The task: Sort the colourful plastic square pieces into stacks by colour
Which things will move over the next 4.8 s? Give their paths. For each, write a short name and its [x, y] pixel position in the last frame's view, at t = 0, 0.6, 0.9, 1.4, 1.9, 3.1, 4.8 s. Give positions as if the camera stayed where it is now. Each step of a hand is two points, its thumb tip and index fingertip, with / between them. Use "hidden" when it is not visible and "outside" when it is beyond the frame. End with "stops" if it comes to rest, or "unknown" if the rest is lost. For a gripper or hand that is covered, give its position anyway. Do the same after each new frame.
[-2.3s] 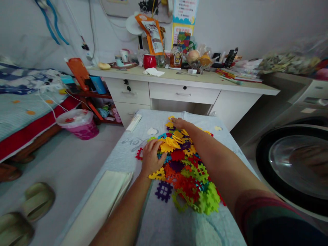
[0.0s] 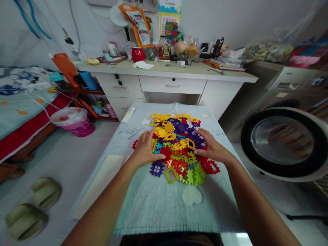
left hand: [164, 156]/[156, 130] [171, 161]/[170, 136] [176, 145]/[173, 126] [164, 112]/[161, 116] [172, 124]/[170, 119] [170, 156]/[163, 131] [161, 166]/[160, 141]
right hand: [194, 152]/[193, 132] [183, 158]/[185, 134] [179, 140]/[184, 123] [190, 117]/[194, 115] [179, 119]/[181, 117] [191, 138]/[194, 129] [204, 158]/[205, 136]

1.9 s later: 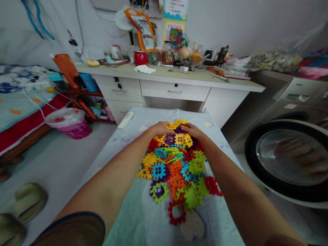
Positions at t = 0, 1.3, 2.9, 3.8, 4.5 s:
left hand: [172, 133]/[170, 127] [169, 172]/[162, 141] [158, 185]/[158, 153] [158, 155]/[156, 133] [174, 148]/[168, 127]
right hand: [181, 128]/[182, 125] [193, 151]/[196, 140] [207, 177]/[209, 150] [178, 158]/[176, 134] [173, 126]/[175, 126]

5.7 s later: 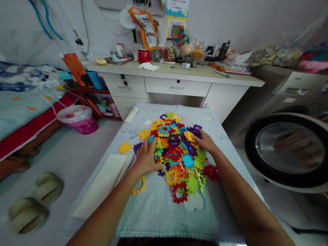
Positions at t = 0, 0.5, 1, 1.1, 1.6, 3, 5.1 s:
pile of colourful plastic square pieces: [174, 152] [175, 150] [173, 151] [175, 152] [172, 149] [170, 142] [171, 145]
left hand: [163, 166]/[155, 139] [173, 154]/[164, 128] [164, 150]/[163, 130] [160, 155]/[158, 134] [160, 183]/[154, 152] [161, 167]/[163, 154] [164, 127]/[158, 118]
right hand: [191, 136]/[197, 130] [182, 134]/[184, 126] [175, 131]/[174, 122] [182, 137]/[180, 125] [185, 186]/[187, 152] [178, 138]/[176, 125] [177, 117]/[180, 109]

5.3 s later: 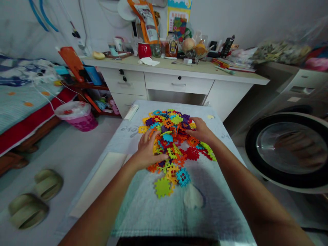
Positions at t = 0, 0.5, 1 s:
left hand: [166, 156]/[160, 133] [166, 177]/[163, 146] [171, 154]/[169, 137]
right hand: [186, 130]/[188, 118] [182, 143]/[187, 124] [180, 129]/[181, 122]

